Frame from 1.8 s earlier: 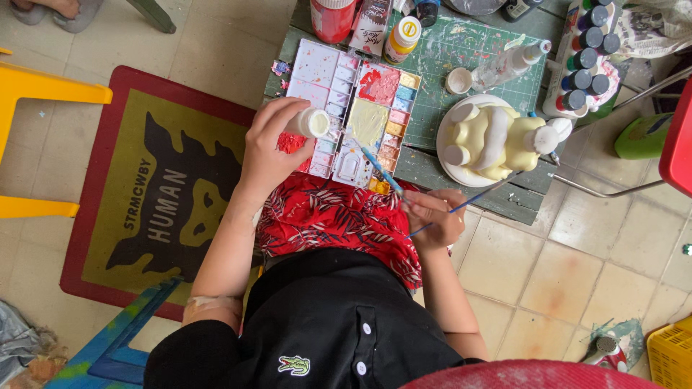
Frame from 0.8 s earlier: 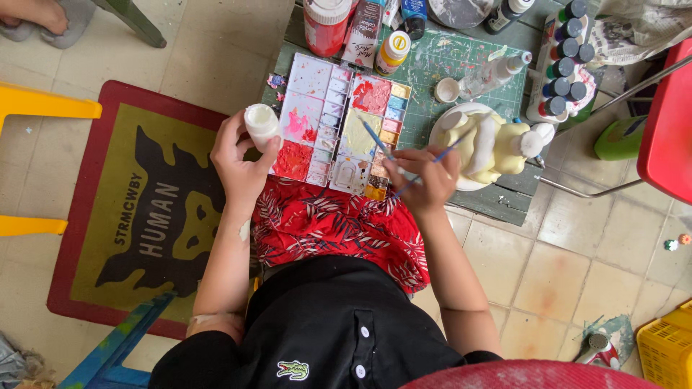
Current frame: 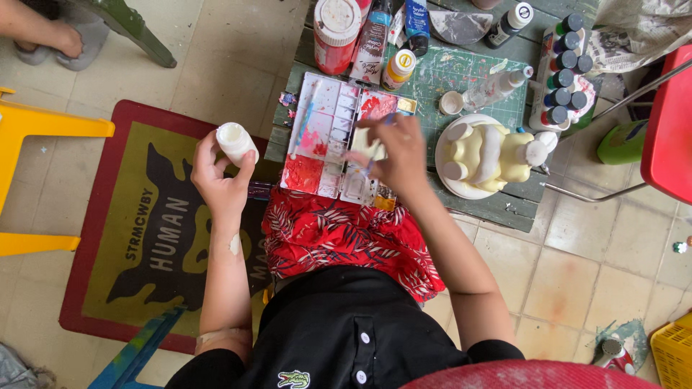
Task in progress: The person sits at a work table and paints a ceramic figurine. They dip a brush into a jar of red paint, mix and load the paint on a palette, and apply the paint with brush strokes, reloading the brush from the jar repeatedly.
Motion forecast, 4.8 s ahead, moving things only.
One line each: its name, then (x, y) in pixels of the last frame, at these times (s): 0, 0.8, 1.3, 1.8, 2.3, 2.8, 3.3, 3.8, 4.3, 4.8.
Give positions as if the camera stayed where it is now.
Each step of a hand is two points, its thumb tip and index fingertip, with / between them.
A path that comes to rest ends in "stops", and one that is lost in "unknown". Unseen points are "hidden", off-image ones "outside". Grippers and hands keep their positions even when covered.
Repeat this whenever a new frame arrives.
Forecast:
small white paint bottle: (237, 145) (298, 158) (326, 171) (328, 177) (321, 189) (323, 202) (339, 176) (342, 180) (352, 188) (361, 172)
small white bottle cap: (451, 103) (402, 137) (368, 162) (342, 171) (341, 185) (345, 196) (358, 170) (365, 174) (371, 175) (383, 166)
thin dark blue paintbrush: (375, 149) (453, 50) (417, 154) (378, 180) (369, 160) (367, 164) (389, 147) (395, 146) (397, 139) (417, 161)
left hand: (252, 149)/(223, 127) (308, 167)/(288, 139) (333, 182)/(321, 152) (329, 189)/(324, 155) (321, 203)/(326, 174) (314, 206)/(330, 197) (339, 189)/(342, 153) (345, 196)/(337, 166) (351, 196)/(353, 173) (364, 184)/(362, 155)
right hand: (343, 156)/(364, 132) (435, 86)/(433, 74) (361, 179)/(397, 169) (336, 188)/(369, 174) (342, 199)/(370, 183) (348, 213)/(379, 191) (347, 189)/(383, 170) (362, 192)/(395, 175) (375, 191)/(404, 171) (379, 180)/(414, 174)

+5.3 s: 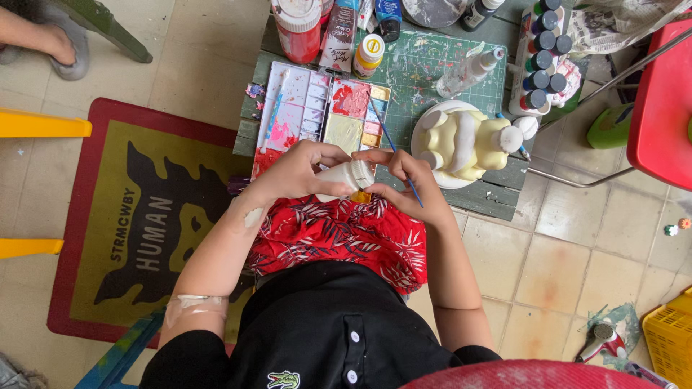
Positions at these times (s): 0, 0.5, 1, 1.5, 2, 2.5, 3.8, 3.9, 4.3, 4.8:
small white paint bottle: (342, 178) (346, 154) (409, 68) (421, 58) stops
small white bottle cap: (362, 174) (367, 152) (417, 62) (428, 51) stops
thin dark blue paintbrush: (393, 146) (402, 140) (565, 161) (440, 119) (354, 101) (349, 113) outside outside (451, 177) (403, 212)
red paint jar: (299, 35) (299, 35) (299, 35) (299, 35) (314, 61) (289, 148) (259, 133) (269, 139) (287, 142) (301, 142)
large white jar lid: (296, 9) (296, 9) (296, 9) (296, 9) (340, 68) (326, 150) (361, 13) stops
left hand: (347, 192)/(355, 171) (357, 170)/(356, 130) (418, 84)/(412, 49) (306, 54)/outside (321, 92)/(313, 40) (294, 177)/(303, 114) (283, 152)/(243, 105) (287, 157)/(250, 114) (297, 156)/(274, 116) (305, 160)/(295, 130)
right hand: (368, 187)/(405, 174) (362, 176)/(403, 165) (579, 202)/(567, 162) (415, 132)/(406, 129) (311, 93)/(356, 46) (333, 179)/(345, 151) outside outside (466, 187)/(461, 185) (418, 219)/(415, 213)

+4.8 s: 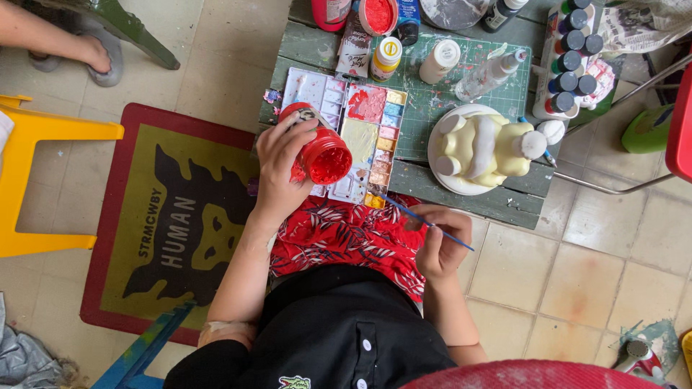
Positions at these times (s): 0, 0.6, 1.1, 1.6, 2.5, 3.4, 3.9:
thin dark blue paintbrush: (419, 217) (367, 188) (343, 166) (339, 163) (371, 166) (366, 172) (366, 176)
red paint jar: (317, 146) (316, 147) (317, 146) (316, 145) (268, 131) stops
left hand: (321, 163)/(311, 134) (319, 164)/(312, 133) (319, 164)/(317, 134) (319, 166)/(318, 133) (278, 151)/(257, 116) (284, 151)/(263, 117) (285, 150)/(265, 118)
right hand: (434, 225)/(431, 219) (379, 198)/(382, 194) (353, 182)/(357, 177) (349, 177)/(351, 171) (397, 171)/(395, 168) (384, 178)/(383, 173) (391, 188)/(388, 182)

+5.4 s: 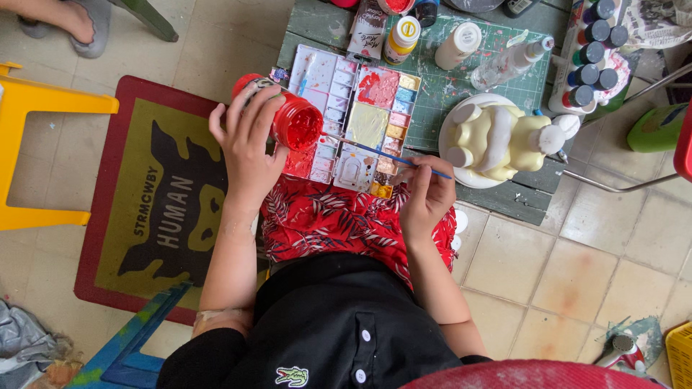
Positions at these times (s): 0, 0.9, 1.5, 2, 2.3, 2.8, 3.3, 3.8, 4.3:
thin dark blue paintbrush: (387, 156) (368, 159) (367, 163) (380, 164) (333, 145) (330, 136) (389, 153) (371, 155) (364, 159)
red paint jar: (283, 113) (279, 113) (281, 112) (289, 116) (297, 118) (296, 119) (278, 112) stops
left hand: (283, 138)/(279, 100) (281, 135)/(275, 97) (283, 135)/(277, 96) (290, 139)/(288, 101) (299, 141)/(297, 104) (301, 140)/(297, 105) (282, 135)/(273, 96) stops
right hand: (424, 167)/(419, 162) (391, 168)/(388, 165) (389, 173)/(387, 166) (407, 178)/(409, 174) (346, 158)/(349, 152) (348, 145)/(350, 143) (426, 161)/(422, 158) (395, 161)/(393, 159) (388, 168)/(385, 165)

